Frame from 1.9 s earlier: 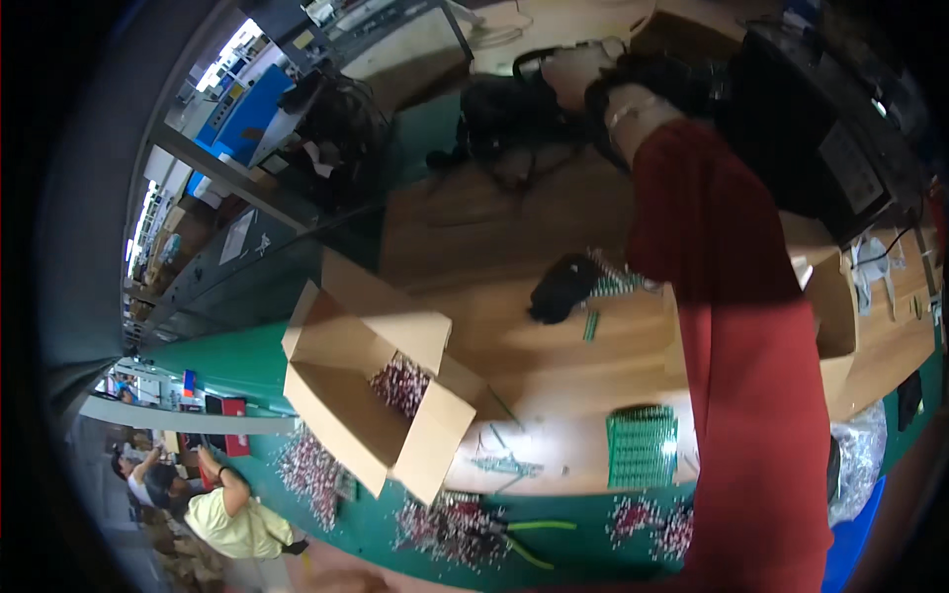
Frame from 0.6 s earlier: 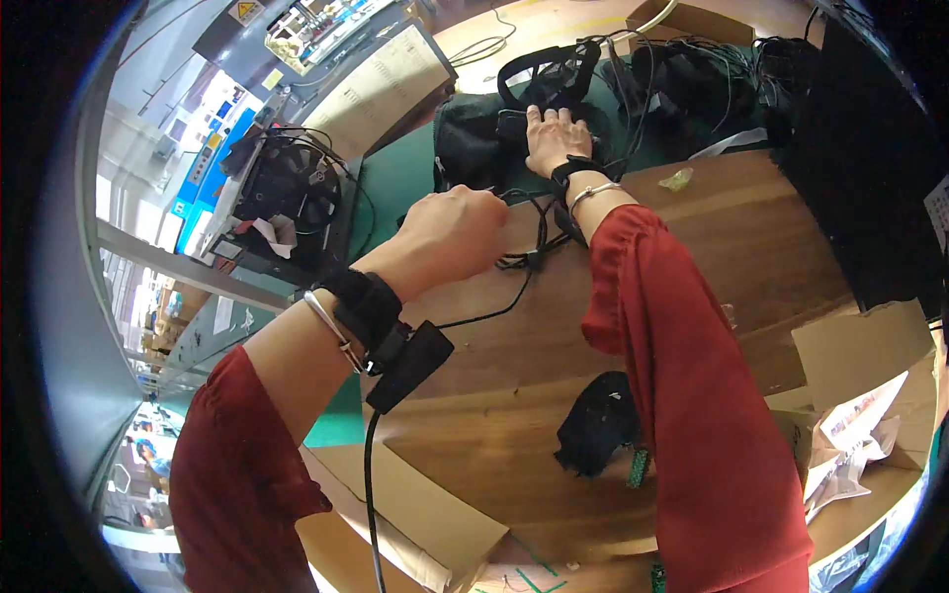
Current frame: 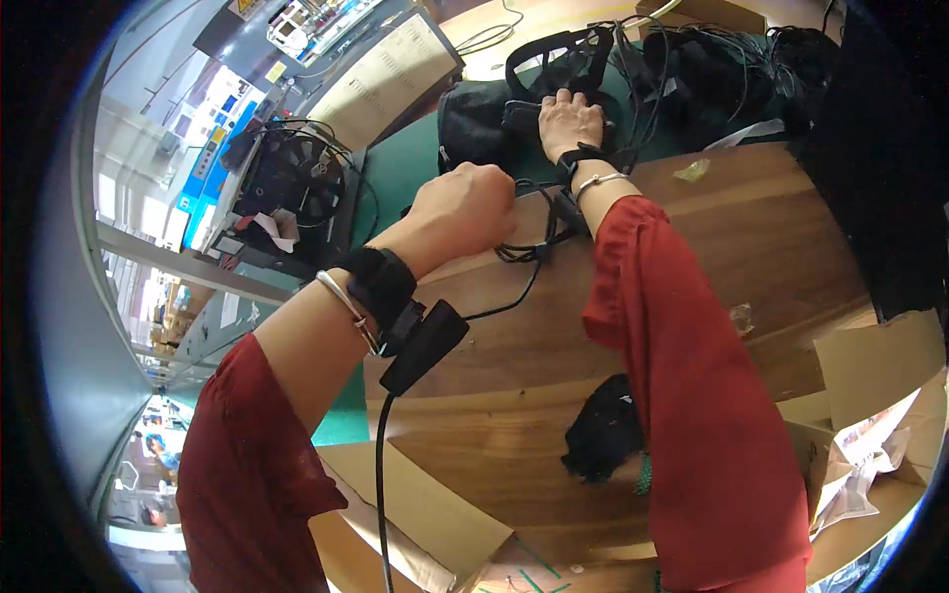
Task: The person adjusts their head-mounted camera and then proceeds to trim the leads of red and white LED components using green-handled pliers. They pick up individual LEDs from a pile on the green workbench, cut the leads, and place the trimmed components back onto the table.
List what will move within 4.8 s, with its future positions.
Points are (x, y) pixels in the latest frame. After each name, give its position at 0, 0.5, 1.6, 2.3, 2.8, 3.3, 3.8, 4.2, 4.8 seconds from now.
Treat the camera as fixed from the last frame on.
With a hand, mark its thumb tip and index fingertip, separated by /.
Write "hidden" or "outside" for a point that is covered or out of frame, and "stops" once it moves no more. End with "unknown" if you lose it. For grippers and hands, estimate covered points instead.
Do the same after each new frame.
black smartphone: (532, 116) (520, 118) hidden (495, 155) (512, 144) (518, 94) (466, 107) (440, 140) (514, 345)
left hand: (503, 217)/(498, 209) (499, 172)/(473, 118) (503, 168)/(486, 156) (484, 178)/(482, 160) (453, 187)/(457, 177) (529, 168)/(523, 161) (505, 214)/(502, 187) (451, 283)/(457, 255) (483, 465)/(496, 397)
right hand: (550, 113)/(555, 105) (532, 144)/(552, 103) (510, 168)/(509, 122) (494, 177)/(482, 131) (506, 155)/(500, 121) (521, 92)/(512, 63) (474, 90)/(473, 48) (435, 166)/(468, 109) (539, 386)/(526, 347)

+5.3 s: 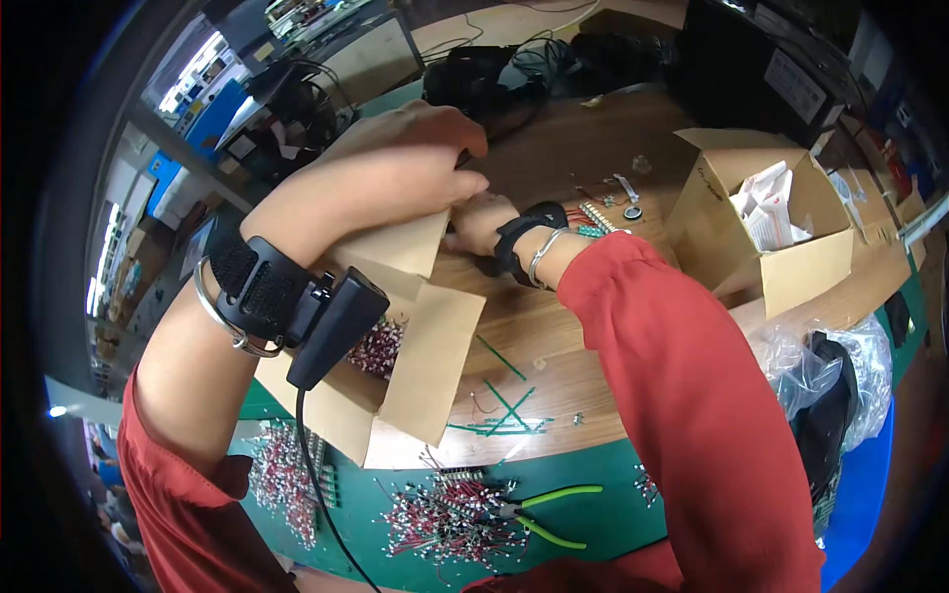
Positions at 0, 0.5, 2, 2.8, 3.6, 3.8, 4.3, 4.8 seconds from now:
green-handled pliers: (531, 511) (531, 511) (531, 511) (528, 484) (548, 470) (569, 472) (555, 477) (516, 523)
left hand: (472, 178)/(471, 148) (435, 202)/(426, 161) outside (600, 566)/(600, 552) (435, 532)/(374, 515) (432, 523)/(368, 505) (428, 535)/(420, 541) (388, 530)/(391, 530)
right hand: (446, 243)/(454, 211) (457, 247)/(462, 228) (853, 530)/(866, 469) (559, 513)/(564, 480) (578, 486)/(576, 485) (598, 484)/(573, 490) (556, 506)/(560, 484) (538, 557)/(498, 516)

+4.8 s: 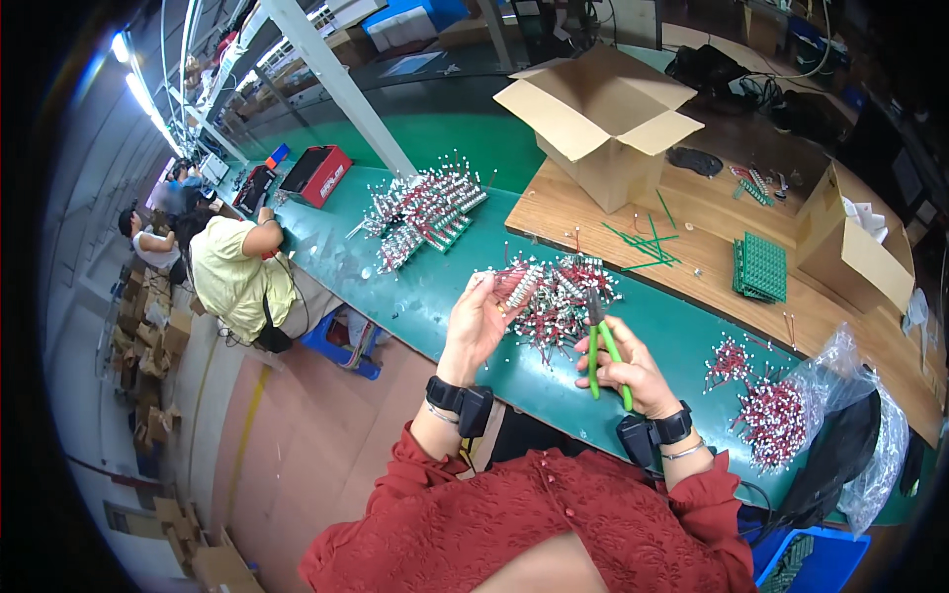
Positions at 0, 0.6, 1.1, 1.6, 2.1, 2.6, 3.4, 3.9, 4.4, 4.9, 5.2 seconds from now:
LED board strip with red wires: (517, 286) (512, 286) (528, 300) (524, 315) (494, 294) (530, 304) (511, 292) (531, 306) (519, 289) (529, 298) (511, 285)
left hand: (492, 275)/(495, 276) (528, 298)/(500, 258) (540, 310)/(528, 273) (547, 319)/(548, 310) (514, 290)/(513, 281) (554, 306)/(554, 295) (535, 294)/(533, 282) (553, 309)/(555, 300) (544, 293)/(541, 282) (552, 303)/(551, 289) (533, 290)/(533, 279)
right hand: (601, 370)/(591, 319) (592, 367)/(595, 324) (590, 375)/(589, 331) (588, 374)/(587, 337) (609, 361)/(613, 321) (595, 370)/(597, 327) (599, 367)/(607, 324) (588, 376)/(584, 342) (602, 365)/(609, 323) (591, 380)/(583, 344) (609, 359)/(618, 319)

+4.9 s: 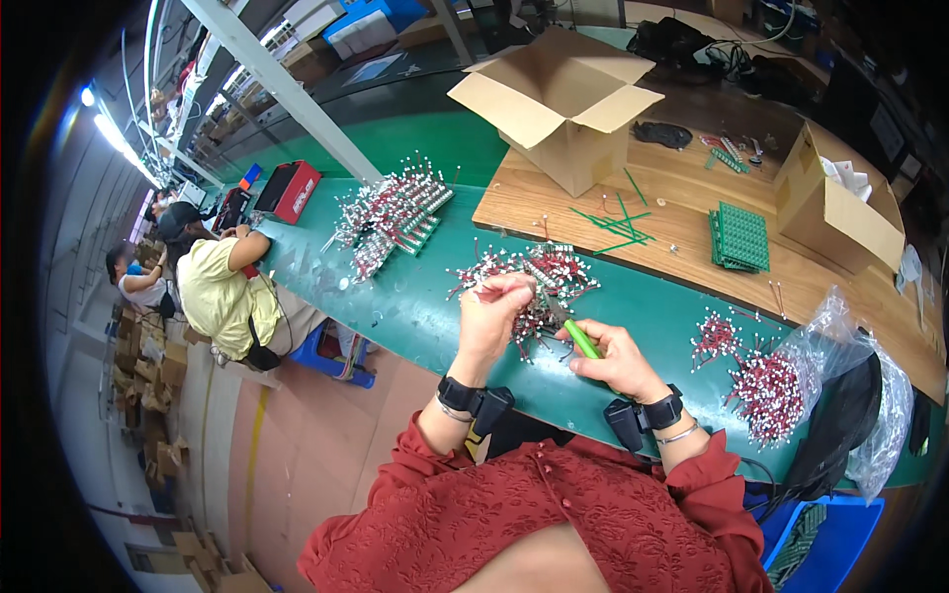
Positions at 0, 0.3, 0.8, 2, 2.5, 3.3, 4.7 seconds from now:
LED board strip with red wires: (501, 292) (483, 280) (510, 296) (508, 291) (508, 292) (495, 283) (500, 283)
left hand: (525, 294)/(522, 280) (505, 283)/(504, 271) (534, 299)/(533, 291) (530, 293)/(528, 283) (532, 295)/(528, 285) (507, 281)/(507, 273) (511, 280)/(512, 269)
right hand: (572, 369)/(562, 333) (590, 346)/(595, 304) (573, 365)/(572, 328) (577, 355)/(583, 311) (576, 356)/(579, 324) stops

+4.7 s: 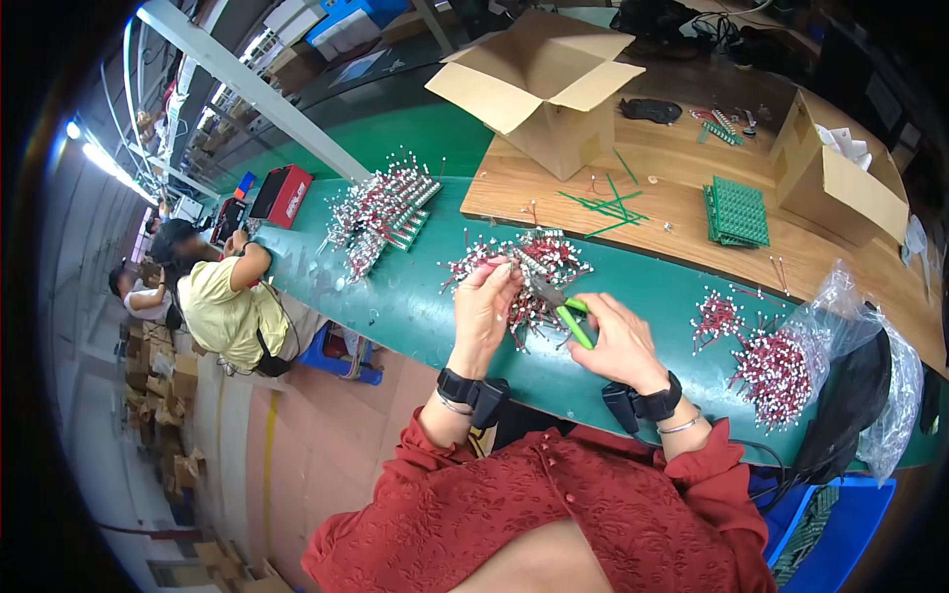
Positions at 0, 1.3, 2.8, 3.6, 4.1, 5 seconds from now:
green-handled pliers: (566, 310) (570, 304) (578, 291) (589, 282) (572, 303) (571, 301)
LED board strip with red wires: (491, 273) (468, 281) hidden hidden hidden hidden
LED board strip with red wires: hidden hidden hidden (519, 248) (507, 252) (505, 268)
left hand: (502, 269)/(503, 258) (488, 278)/(492, 265) (539, 273)/(532, 251) (518, 254)/(525, 237) (495, 254)/(501, 237) (508, 280)/(496, 266)
right hand: (575, 343)/(576, 306) (583, 337)/(585, 296) (587, 321)/(596, 278) (596, 316)/(608, 273) (591, 329)/(593, 287) (571, 343)/(571, 303)

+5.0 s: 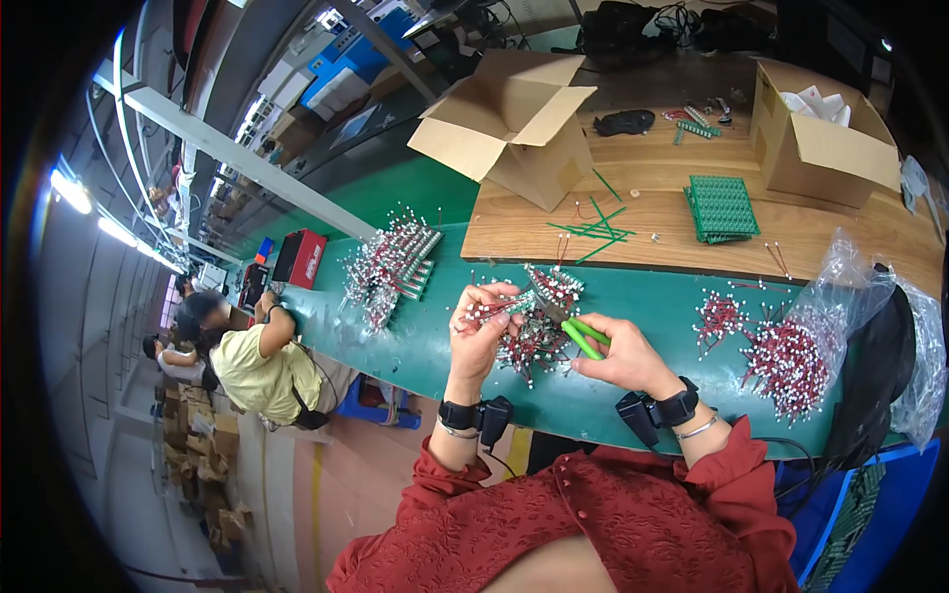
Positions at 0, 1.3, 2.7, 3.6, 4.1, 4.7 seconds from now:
green-handled pliers: (572, 326) (566, 346) (562, 348) (565, 340) (569, 330) (566, 332)
LED board strip with red wires: (503, 305) (493, 323) (488, 324) (493, 323) (472, 313) (495, 316)
left hand: (508, 316)/(495, 304) (513, 326)/(507, 318) (510, 325)/(504, 317) (519, 321)/(514, 316) (491, 308)/(488, 298) (518, 315)/(512, 304)
right hand: (576, 366)/(574, 328) (571, 386)/(554, 359) (570, 389)/(552, 360) (572, 382)/(569, 346) (582, 362)/(584, 319) (580, 365)/(580, 321)

